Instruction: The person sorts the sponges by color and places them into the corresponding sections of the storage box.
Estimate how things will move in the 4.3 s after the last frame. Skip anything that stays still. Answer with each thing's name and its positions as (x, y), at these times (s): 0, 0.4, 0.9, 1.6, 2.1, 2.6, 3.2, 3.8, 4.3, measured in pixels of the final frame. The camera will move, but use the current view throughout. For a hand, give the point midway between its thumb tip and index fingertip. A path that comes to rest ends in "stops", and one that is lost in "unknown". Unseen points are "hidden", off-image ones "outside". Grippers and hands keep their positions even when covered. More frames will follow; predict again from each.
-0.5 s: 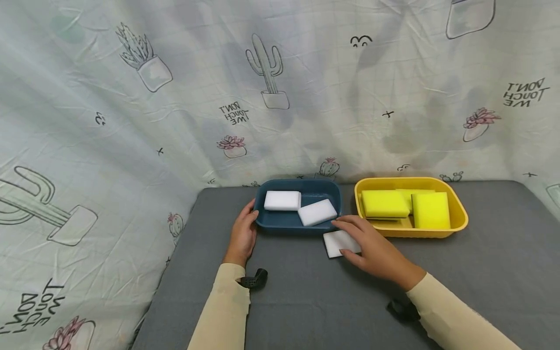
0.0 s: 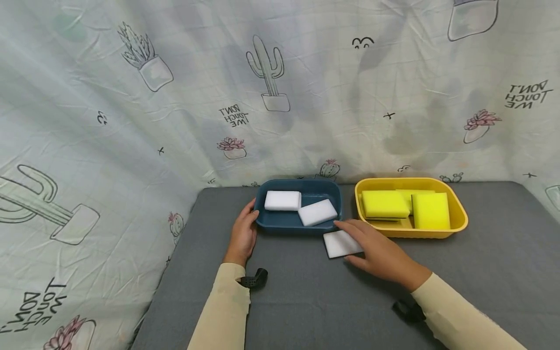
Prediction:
white rectangular sponge: (345, 243) (345, 248) (346, 257) (345, 256) (339, 256) (330, 239) (318, 211) (310, 207) (304, 214)
right hand: (339, 242) (335, 246) (338, 260) (338, 259) (333, 258) (327, 241) (317, 214) (309, 208) (307, 214)

